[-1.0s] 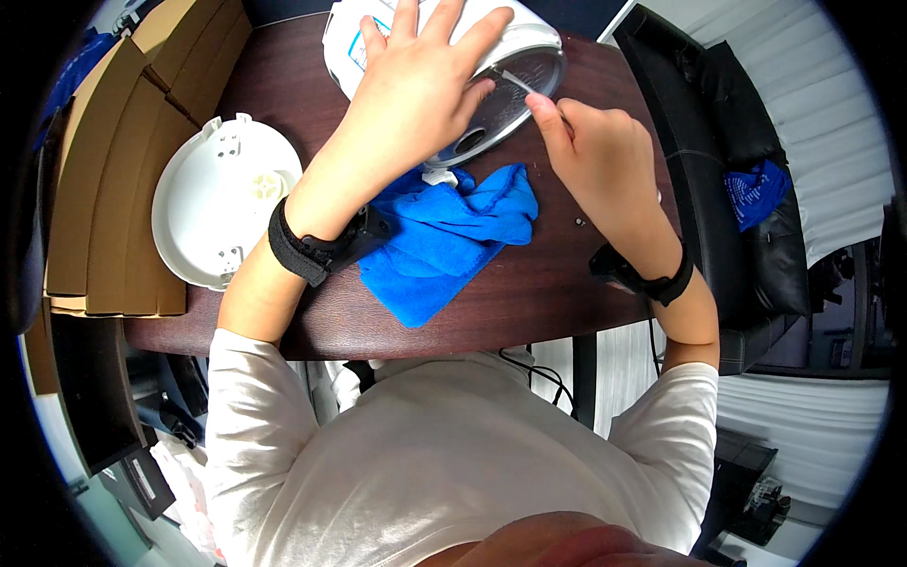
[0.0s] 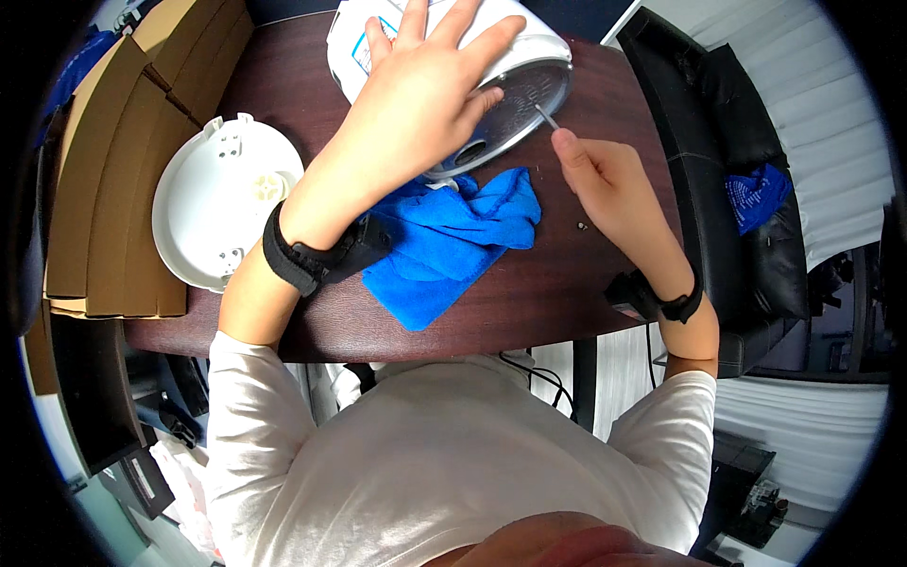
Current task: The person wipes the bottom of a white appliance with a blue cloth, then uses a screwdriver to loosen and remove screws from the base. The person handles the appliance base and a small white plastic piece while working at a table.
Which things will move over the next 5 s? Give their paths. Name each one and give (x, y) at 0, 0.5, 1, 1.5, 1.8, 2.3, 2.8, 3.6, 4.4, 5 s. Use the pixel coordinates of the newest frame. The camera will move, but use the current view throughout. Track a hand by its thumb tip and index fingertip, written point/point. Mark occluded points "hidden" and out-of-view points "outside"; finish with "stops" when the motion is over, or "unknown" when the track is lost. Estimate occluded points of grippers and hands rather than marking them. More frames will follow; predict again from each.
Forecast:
white appliance with metal base: (453, 74) (475, 102) (486, 116) (489, 115) (488, 115) (487, 114) (489, 116) hidden hidden (486, 117)
screwdriver with gray handle: (565, 139) (573, 189) (573, 208) (563, 223) (585, 201) (581, 202) (563, 221) (554, 242) (575, 210) (598, 212)
left hand: (488, 82)/(533, 23) (498, 135)/(562, 79) (489, 146)/(562, 93) (494, 147)/(565, 93) (494, 145)/(560, 93) (487, 134)/(555, 92) (501, 152)/(571, 98) unknown
right hand: (552, 134)/(572, 185) (557, 189)/(578, 223) (556, 215)/(574, 255) (559, 214)/(575, 286) (565, 209)/(590, 232) (569, 205)/(597, 234) (551, 210)/(577, 267) (549, 205)/(584, 284) (558, 211)/(584, 243) (570, 213)/(613, 245)

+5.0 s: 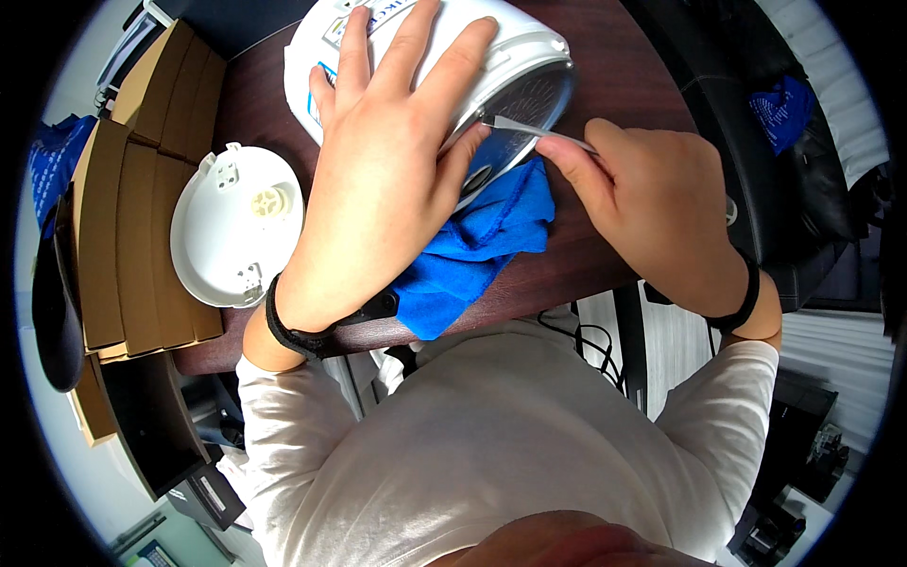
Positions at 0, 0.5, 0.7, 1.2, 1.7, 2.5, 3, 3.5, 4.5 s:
screwdriver with gray handle: (581, 146) (584, 145) (585, 147) (585, 144) (579, 142) (535, 179) (559, 164) (553, 144) (531, 197)
left hand: (440, 109)/(482, 36) (468, 119)/(519, 37) (443, 110)/(485, 33) (439, 110)/(482, 36) (443, 109)/(485, 36) (433, 97)/(477, 27) (442, 103)/(483, 28) unknown
right hand: (546, 154)/(610, 180) (547, 154)/(614, 181) (548, 157)/(618, 181) (552, 157)/(619, 180) (539, 158)/(608, 179) (514, 141)/(575, 218) (538, 160)/(578, 218) (527, 150)/(562, 186) (511, 147)/(568, 229)

